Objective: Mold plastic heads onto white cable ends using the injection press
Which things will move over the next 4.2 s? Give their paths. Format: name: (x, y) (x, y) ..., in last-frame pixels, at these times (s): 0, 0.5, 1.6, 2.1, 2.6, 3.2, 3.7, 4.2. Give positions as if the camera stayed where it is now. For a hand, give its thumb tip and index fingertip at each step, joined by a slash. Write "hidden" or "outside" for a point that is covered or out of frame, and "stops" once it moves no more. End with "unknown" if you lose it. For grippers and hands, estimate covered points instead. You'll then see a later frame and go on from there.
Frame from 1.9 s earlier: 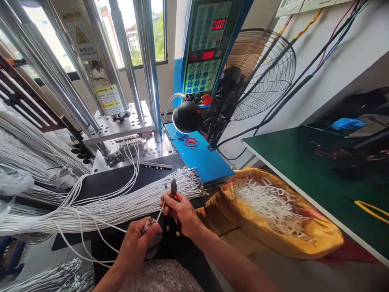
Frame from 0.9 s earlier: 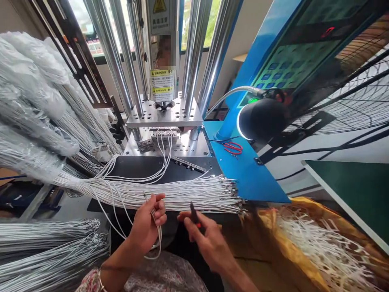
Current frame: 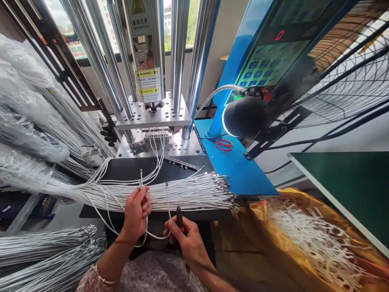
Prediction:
black and red cutting pliers: (180, 221) (182, 223) (167, 223) (167, 233) (167, 227) (174, 238) (214, 230) (179, 220)
handful of white cables: (145, 203) (142, 204) (148, 210) (147, 214) (149, 211) (152, 223) (111, 245) (147, 227)
left hand: (150, 187)/(151, 188) (155, 191)/(157, 200) (157, 202)/(156, 214) (158, 207)/(158, 216) (159, 206)/(155, 216) (163, 225)/(156, 234) (135, 229)/(129, 239) (158, 221)/(158, 234)
right hand: (169, 219)/(167, 229) (169, 226)/(167, 236) (168, 233)/(164, 219) (166, 245)/(164, 249) (166, 238)/(163, 233) (170, 248)/(171, 248) (204, 241)/(208, 250) (171, 227)/(167, 223)

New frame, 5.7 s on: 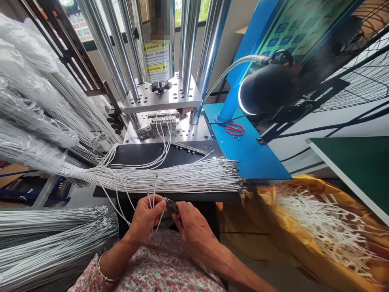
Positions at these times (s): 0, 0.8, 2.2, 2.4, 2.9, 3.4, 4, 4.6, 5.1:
black and red cutting pliers: (173, 207) (184, 220) (191, 199) (186, 201) (184, 199) (183, 205) (185, 205) (182, 208) (188, 216)
handful of white cables: (153, 203) (158, 206) (161, 202) (159, 201) (158, 200) (157, 198) (160, 202) stops
left hand: (167, 201)/(164, 205) (170, 209)/(165, 213) (177, 201)/(173, 208) (172, 196)/(171, 202) (173, 200)/(170, 209) (174, 197)/(172, 200) (176, 201)/(176, 204) (176, 204)/(176, 207) (177, 204)/(174, 212)
right hand: (177, 214)/(175, 212) (182, 232)/(185, 238) (181, 204)/(180, 199) (177, 207)/(178, 206) (178, 206)/(178, 206) (192, 209)/(187, 200) (196, 208)/(188, 196) (194, 215)/(187, 209) (185, 228)/(181, 232)

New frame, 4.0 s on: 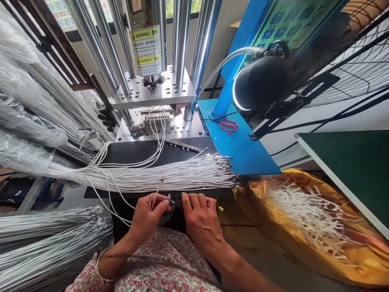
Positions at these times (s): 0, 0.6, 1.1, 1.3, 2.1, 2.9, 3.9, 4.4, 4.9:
black and red cutting pliers: (179, 204) (176, 206) (182, 216) (178, 211) (187, 215) (174, 207) (183, 209) (182, 211) (184, 217)
handful of white cables: (153, 202) (156, 203) (155, 203) (158, 203) (156, 205) (159, 210) (161, 207) (165, 210) (167, 210)
left hand: (170, 200)/(169, 203) (169, 204)/(169, 207) (170, 203)/(167, 212) (171, 203)/(168, 212) (170, 205)/(166, 211) (169, 213)/(166, 219) (177, 205)/(177, 211) (177, 212)/(176, 219) (176, 211)/(175, 222)
right hand: (189, 206)/(182, 194) (188, 213)/(181, 207) (178, 228)/(174, 232) (179, 219)/(176, 219) (187, 226)/(181, 236) (173, 213)/(176, 215) (187, 213)/(185, 213) (193, 218)/(189, 221) (185, 225)/(187, 231)

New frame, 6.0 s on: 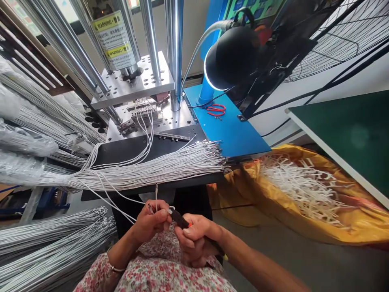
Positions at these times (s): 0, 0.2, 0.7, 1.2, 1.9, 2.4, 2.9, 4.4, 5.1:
black and red cutting pliers: (181, 221) (186, 207) (179, 207) (186, 184) (189, 175) (213, 153) (208, 149) (207, 145) (160, 189)
handful of white cables: (156, 209) (154, 205) (152, 201) (158, 201) (154, 199) (116, 191) (150, 156) (136, 175) (140, 192)
single white cable: hidden hidden hidden (171, 193) (170, 191) (193, 158) (191, 152) hidden hidden
left hand: (165, 210)/(167, 220) (163, 205)/(166, 214) (168, 204)/(164, 215) (176, 199)/(173, 211) (166, 197)/(165, 208) (130, 184)/(135, 179) (166, 151)/(165, 157) (141, 159)/(150, 163) (149, 184)/(156, 187)
right hand: (187, 231)/(191, 242) (185, 221)/(190, 230) (171, 210)/(177, 215) (175, 186)/(173, 190) (174, 175)/(178, 181) (199, 151)/(198, 159) (197, 149)/(195, 153) (196, 145)/(197, 151) (153, 195)/(160, 205)

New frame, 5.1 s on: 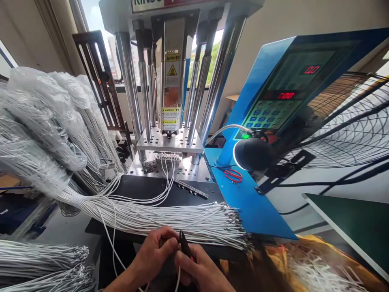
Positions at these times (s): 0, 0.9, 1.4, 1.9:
black and red cutting pliers: (185, 246) (184, 245) (181, 280) (175, 256)
handful of white cables: (163, 242) (166, 240) (160, 230) (161, 237)
left hand: (175, 236)/(179, 241) (170, 223)/(171, 236) (165, 219)/(163, 230) (167, 226)/(165, 236)
right hand: (179, 251)/(180, 267) (173, 247)/(176, 261) outside/(167, 281) (174, 270)/(172, 248)

